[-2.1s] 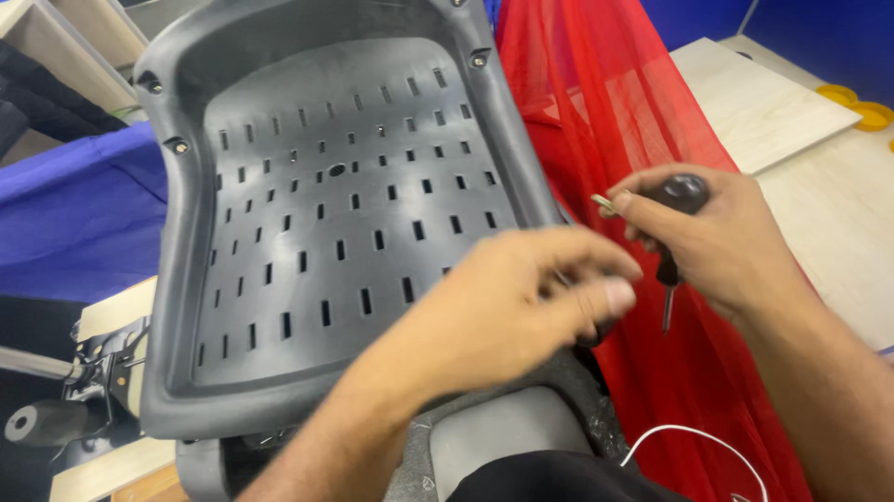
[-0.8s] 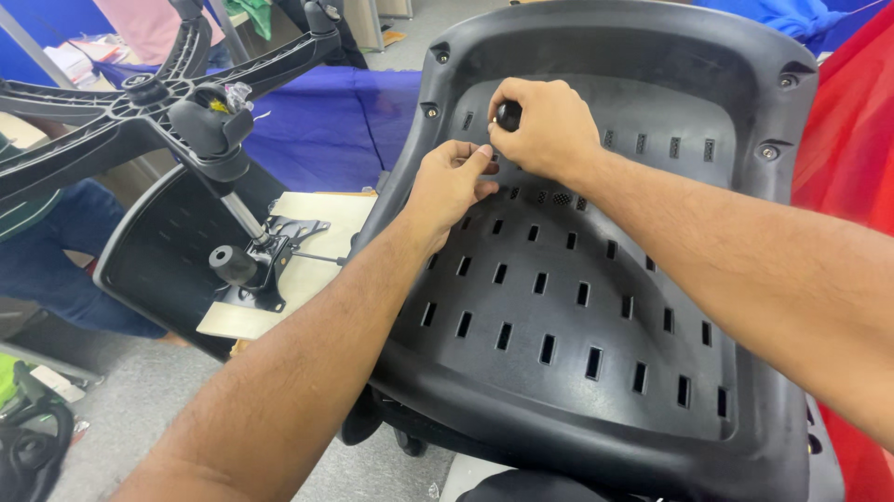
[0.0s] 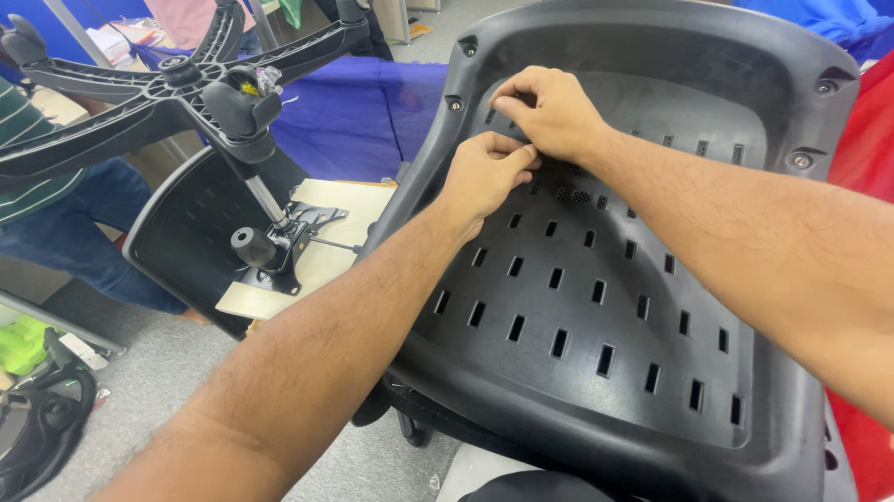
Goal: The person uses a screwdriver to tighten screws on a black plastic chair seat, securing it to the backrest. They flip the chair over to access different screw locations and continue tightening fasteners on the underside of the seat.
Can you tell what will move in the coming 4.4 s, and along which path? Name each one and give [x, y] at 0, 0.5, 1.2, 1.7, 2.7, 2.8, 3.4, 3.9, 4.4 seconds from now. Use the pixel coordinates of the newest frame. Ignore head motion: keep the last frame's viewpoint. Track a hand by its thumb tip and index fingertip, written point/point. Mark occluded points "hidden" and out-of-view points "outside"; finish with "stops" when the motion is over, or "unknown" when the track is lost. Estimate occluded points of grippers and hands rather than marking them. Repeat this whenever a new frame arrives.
black-handled screwdriver: [522, 106] [585, 160] [563, 158] stops
small brass-colored screw: hidden [686, 99] hidden hidden [815, 163] [799, 168] [797, 159] [796, 152] hidden
left hand: [532, 150]/[532, 153] [597, 154]/[589, 151] [695, 187]/[705, 186] [737, 183]/[748, 184] [728, 183]/[739, 187] stops
right hand: [500, 109]/[498, 104] [697, 109]/[696, 97] [789, 172]/[788, 175] [820, 144]/[826, 143] [823, 165]/[827, 157] [811, 165]/[810, 160] [783, 148]/[800, 150] [776, 147]/[806, 149] [788, 148]/[801, 149]

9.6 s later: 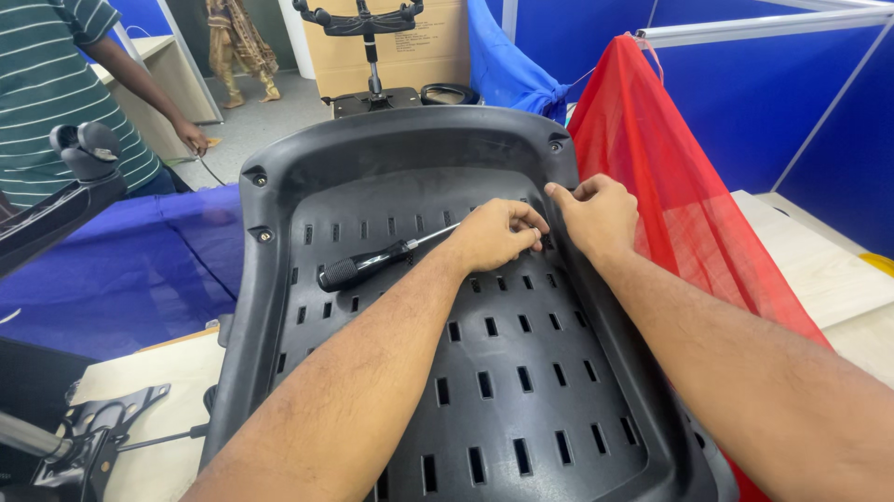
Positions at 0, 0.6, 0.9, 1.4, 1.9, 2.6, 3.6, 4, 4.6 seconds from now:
small brass-colored screw: hidden hidden hidden hidden hidden [523, 209] [546, 159] [554, 140] hidden
left hand: [534, 236]/[544, 232] [532, 234]/[544, 232] [533, 236]/[544, 233] [534, 239]/[544, 233] [528, 232]/[542, 229] [535, 223]/[528, 188] [536, 230]/[533, 212] [536, 230]/[535, 217] [536, 231]/[534, 220]
right hand: [557, 189]/[579, 197] [561, 190]/[577, 196] [560, 194]/[580, 205] [598, 167]/[576, 209] [594, 179]/[577, 205] [528, 212]/[528, 212] [551, 143]/[564, 142] [550, 149]/[557, 135] [549, 140]/[555, 134]

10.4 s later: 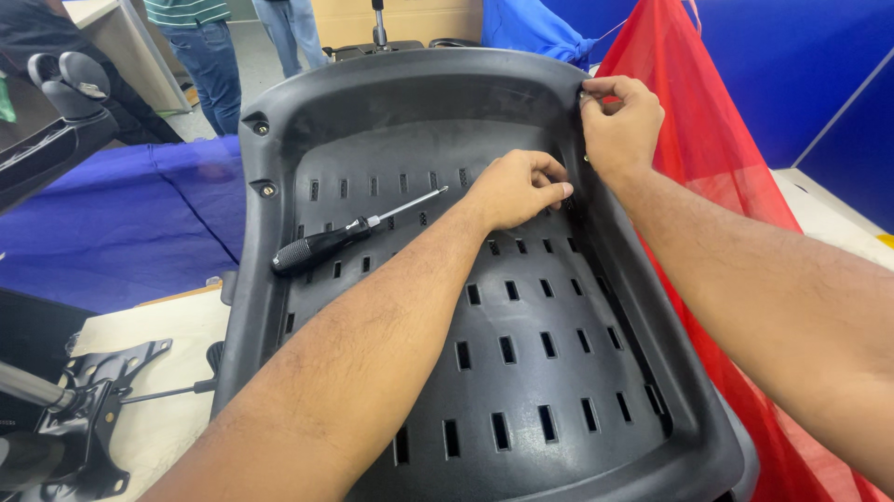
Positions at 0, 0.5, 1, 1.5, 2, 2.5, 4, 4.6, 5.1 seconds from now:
black-handled screwdriver: [358, 227] [358, 227] [358, 227] [358, 227] [358, 227] [359, 243] outside outside outside
left hand: [565, 192]/[562, 184] [566, 193]/[564, 186] [567, 194]/[564, 186] [568, 194]/[564, 184] [475, 68]/[467, 79] [206, 318]/[206, 305] outside outside outside
right hand: [586, 93]/[588, 87] [584, 93]/[590, 94] [588, 94]/[594, 95] [584, 91]/[591, 103] [452, 198]/[447, 158] [405, 249]/[397, 247] outside outside outside

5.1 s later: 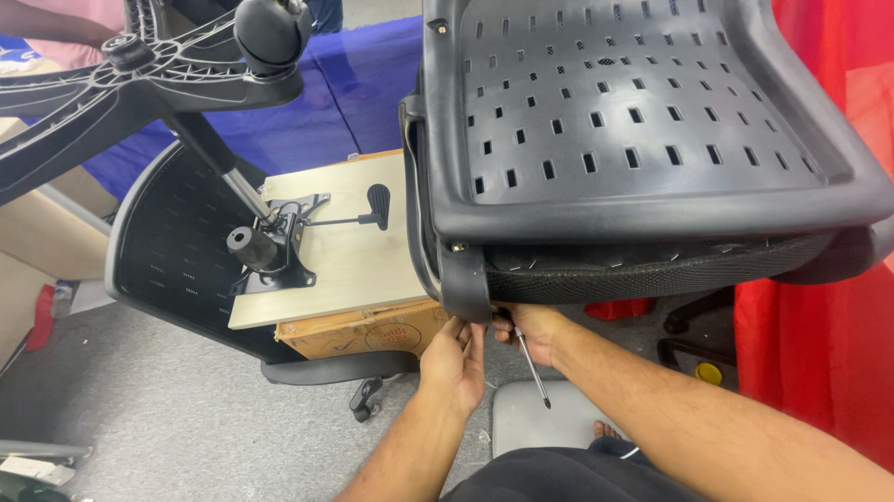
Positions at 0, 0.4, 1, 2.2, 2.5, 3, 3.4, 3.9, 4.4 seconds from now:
black-handled screwdriver: [515, 328] [513, 329] [512, 333] [508, 338] [509, 340] [517, 341] [565, 381] [632, 307] [705, 63]
small brass-colored screw: hidden hidden hidden hidden hidden hidden [538, 372] [516, 179] outside
left hand: [458, 316]/[473, 310] [462, 308]/[478, 307] [460, 310]/[475, 303] [458, 300]/[470, 296] [458, 296]/[474, 293] [480, 314]/[484, 318] [537, 355]/[544, 375] [502, 152]/[508, 194] outside
right hand: [492, 290]/[493, 305] [492, 292]/[493, 304] [493, 294]/[491, 306] [487, 284]/[490, 297] [488, 284]/[492, 298] [489, 299]/[496, 318] [524, 331]/[524, 340] [565, 271]/[519, 243] [658, 74]/[642, 31]

